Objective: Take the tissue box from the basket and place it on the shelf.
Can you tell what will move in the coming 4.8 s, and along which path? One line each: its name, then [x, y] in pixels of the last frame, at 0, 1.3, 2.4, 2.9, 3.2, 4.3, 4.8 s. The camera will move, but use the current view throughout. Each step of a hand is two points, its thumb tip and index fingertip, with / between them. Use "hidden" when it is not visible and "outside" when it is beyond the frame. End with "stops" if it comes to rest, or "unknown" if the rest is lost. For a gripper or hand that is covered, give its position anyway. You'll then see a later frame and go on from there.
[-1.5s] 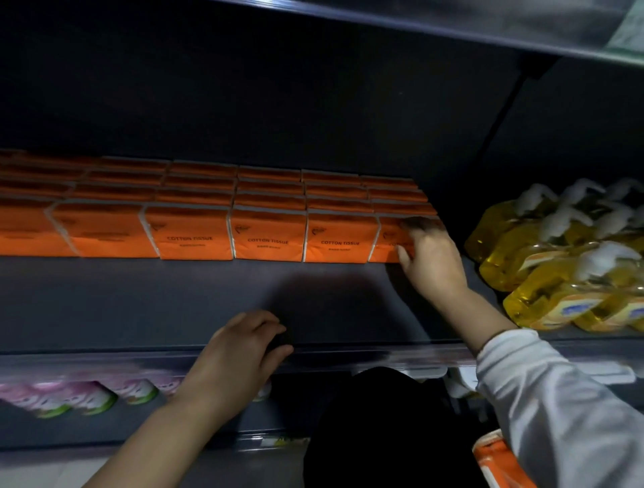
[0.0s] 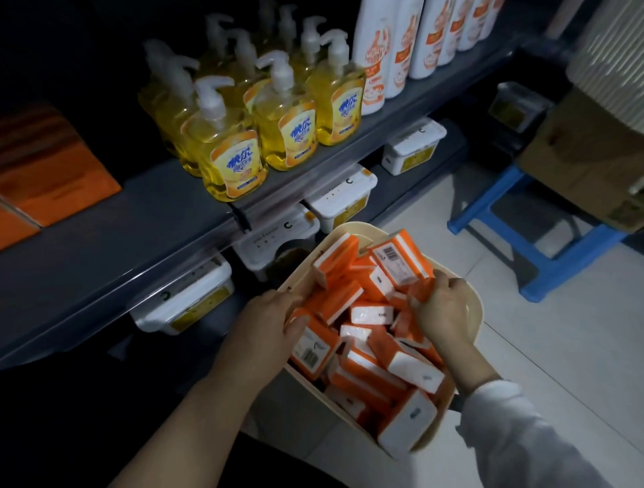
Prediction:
orange tissue pack: hidden [268, 264] outside outside outside outside outside
orange tissue pack: hidden [378, 251] outside outside outside hidden outside
left hand: [310, 310]/[309, 294] [254, 255]/[230, 239] outside outside unknown
right hand: [407, 288]/[432, 271] [380, 257]/[389, 247] outside outside outside outside outside

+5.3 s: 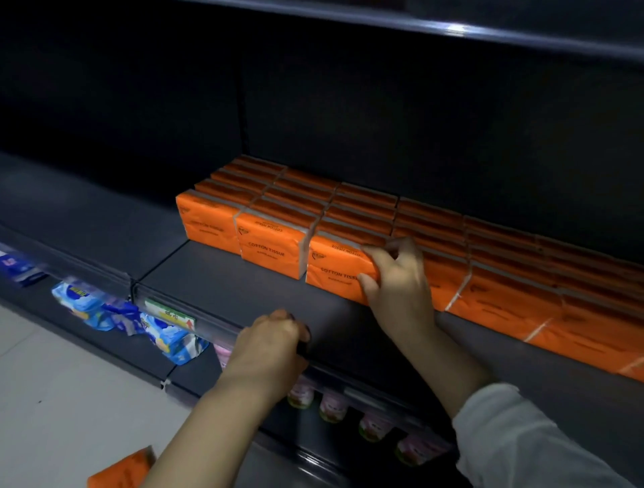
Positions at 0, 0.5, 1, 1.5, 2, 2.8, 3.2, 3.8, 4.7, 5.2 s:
left hand: [306, 353]/[311, 323] [309, 353]/[314, 321] [350, 336]/[349, 310] [470, 376]/[479, 362] outside outside outside outside outside outside
right hand: [360, 281]/[364, 250] [368, 286]/[363, 251] [369, 291]/[372, 261] [490, 365]/[491, 328] outside outside outside outside outside outside

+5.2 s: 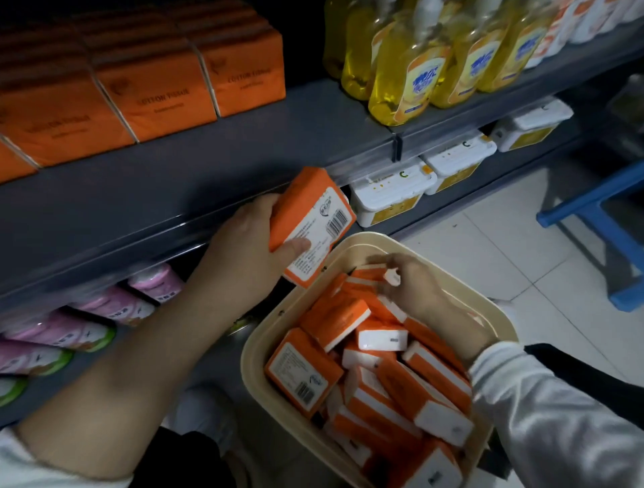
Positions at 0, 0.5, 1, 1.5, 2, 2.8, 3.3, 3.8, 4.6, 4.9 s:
orange tissue pack: [312, 225] [305, 229] [233, 157] [68, 115] [147, 139] [160, 137] [217, 143] [263, 96] [220, 125] [223, 145]
orange tissue pack: [372, 277] [376, 286] [358, 223] [267, 122] [262, 108] [254, 88] [249, 66] stops
left hand: [307, 236]/[288, 194] [302, 239]/[282, 194] [223, 171]/[204, 112] [60, 130]/[19, 81] [125, 149]/[109, 100] [132, 147]/[111, 97] [192, 150]/[156, 86] [210, 190]/[210, 160] [194, 142]/[163, 101] [219, 159]/[183, 87]
right hand: [374, 284]/[377, 261] [395, 294]/[389, 282] [390, 237]/[378, 234] [293, 110]/[283, 84] [281, 118]/[257, 69] [262, 91]/[250, 46] [248, 159]/[232, 108] [297, 96]/[286, 63] [317, 125]/[305, 55] [236, 153]/[213, 80]

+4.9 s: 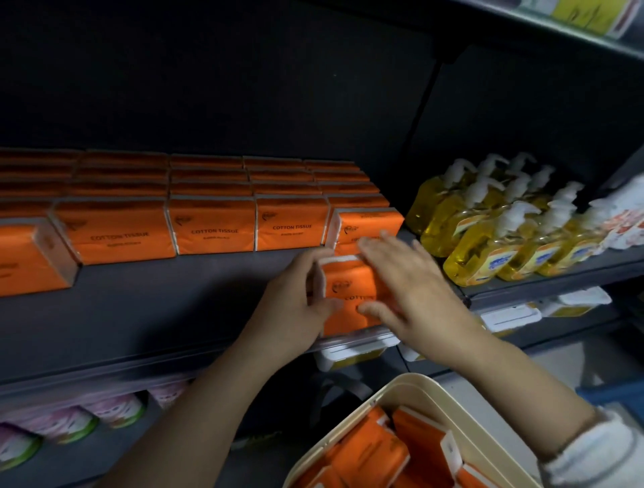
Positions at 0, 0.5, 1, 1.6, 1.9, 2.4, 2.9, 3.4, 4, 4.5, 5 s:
orange tissue pack: [352, 294] [372, 253] [368, 249] [363, 250] [380, 243] stops
orange tissue pack: [427, 439] [427, 439] [427, 439] [427, 439] [427, 439] [422, 438] [409, 436] [391, 417] [368, 361] [375, 314] [299, 238]
orange tissue pack: [370, 453] [370, 453] [370, 453] [370, 453] [370, 453] [370, 453] [370, 453] [370, 453] [370, 454] [398, 436] [415, 291]
left hand: [343, 301]/[344, 252] [330, 334]/[325, 294] [323, 336]/[320, 301] [324, 335]/[321, 302] [335, 333]/[338, 303] [385, 422]/[394, 397] [385, 410]/[396, 394] [402, 416]/[398, 343] [375, 362]/[369, 317] [374, 318]/[362, 283] [290, 246]/[259, 221]
right hand: [359, 302]/[358, 245] [391, 251]/[375, 224] [393, 255]/[380, 224] [384, 248]/[372, 226] [409, 294]/[408, 257] [447, 451]/[448, 411] [439, 452]/[434, 419] [445, 450]/[434, 418] [389, 448]/[396, 443] [413, 443]/[427, 431] [440, 309]/[429, 266]

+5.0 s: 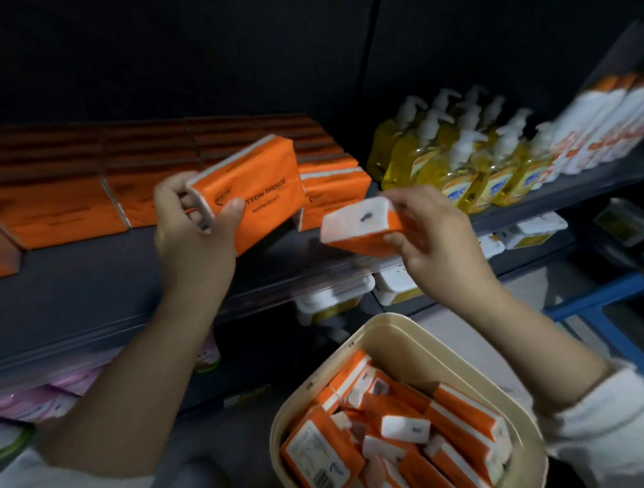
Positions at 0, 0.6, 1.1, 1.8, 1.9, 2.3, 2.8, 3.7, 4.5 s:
orange tissue pack: [249, 191] [235, 178] [285, 191] [367, 265] [369, 255] [361, 221] [359, 229] [352, 233] [352, 233]
orange tissue pack: [366, 226] [330, 216] [345, 221] [345, 197] stops
orange tissue pack: hidden hidden hidden hidden hidden hidden hidden [473, 409] [441, 377]
left hand: [235, 197]/[198, 174] [228, 185]/[186, 159] [269, 199]/[232, 167] [354, 265]/[330, 211] [349, 261]/[325, 213] [336, 233]/[318, 204] [335, 242]/[316, 215] [451, 381]/[448, 365] [433, 363]/[420, 326]
right hand: [391, 240]/[377, 200] [351, 221]/[346, 192] [357, 220]/[357, 179] [382, 281]/[391, 252] [385, 269]/[396, 241] [374, 228]/[380, 204] [373, 238]/[379, 217] [474, 414]/[481, 387] [480, 382]/[470, 387]

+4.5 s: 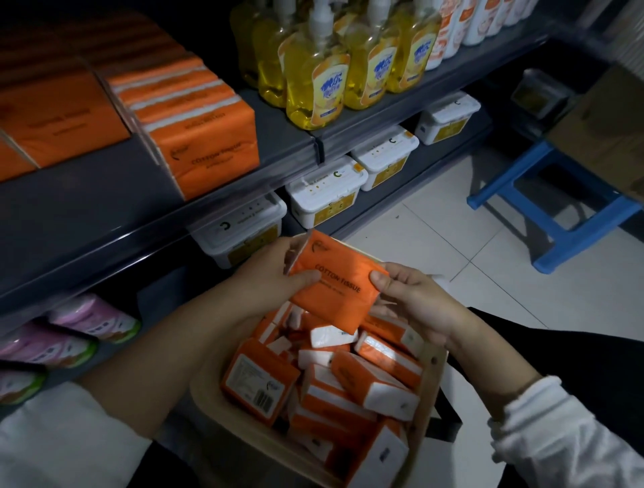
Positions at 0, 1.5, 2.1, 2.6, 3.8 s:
orange tissue pack: [334, 280] outside outside outside [71, 152]
orange tissue pack: [392, 330] [186, 271] [41, 174] [80, 139] [74, 99]
left hand: [322, 269]/[312, 237] outside outside outside [8, 210]/outside
right hand: [369, 274]/[360, 282] [220, 272]/[208, 264] [38, 170]/[12, 131] [40, 103]/[13, 93] [37, 163]/outside

